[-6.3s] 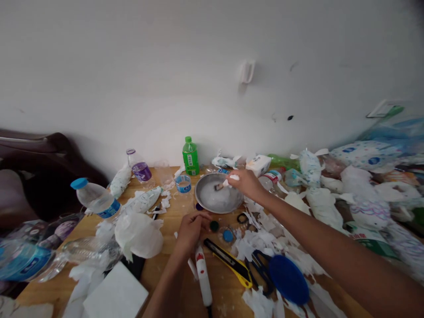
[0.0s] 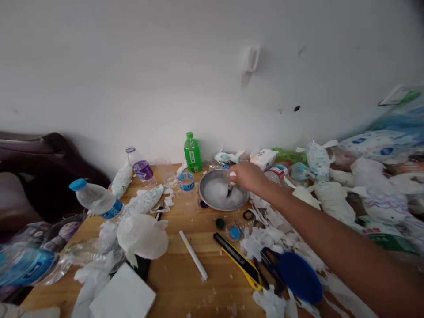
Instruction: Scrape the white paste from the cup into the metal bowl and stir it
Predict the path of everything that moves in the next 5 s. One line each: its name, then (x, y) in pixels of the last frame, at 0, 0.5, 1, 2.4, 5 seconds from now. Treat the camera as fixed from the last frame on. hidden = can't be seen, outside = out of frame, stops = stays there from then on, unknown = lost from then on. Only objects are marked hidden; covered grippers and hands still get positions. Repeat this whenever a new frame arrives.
small brush with white handle: (231, 184) (228, 193) (228, 181) (228, 191) (220, 181)

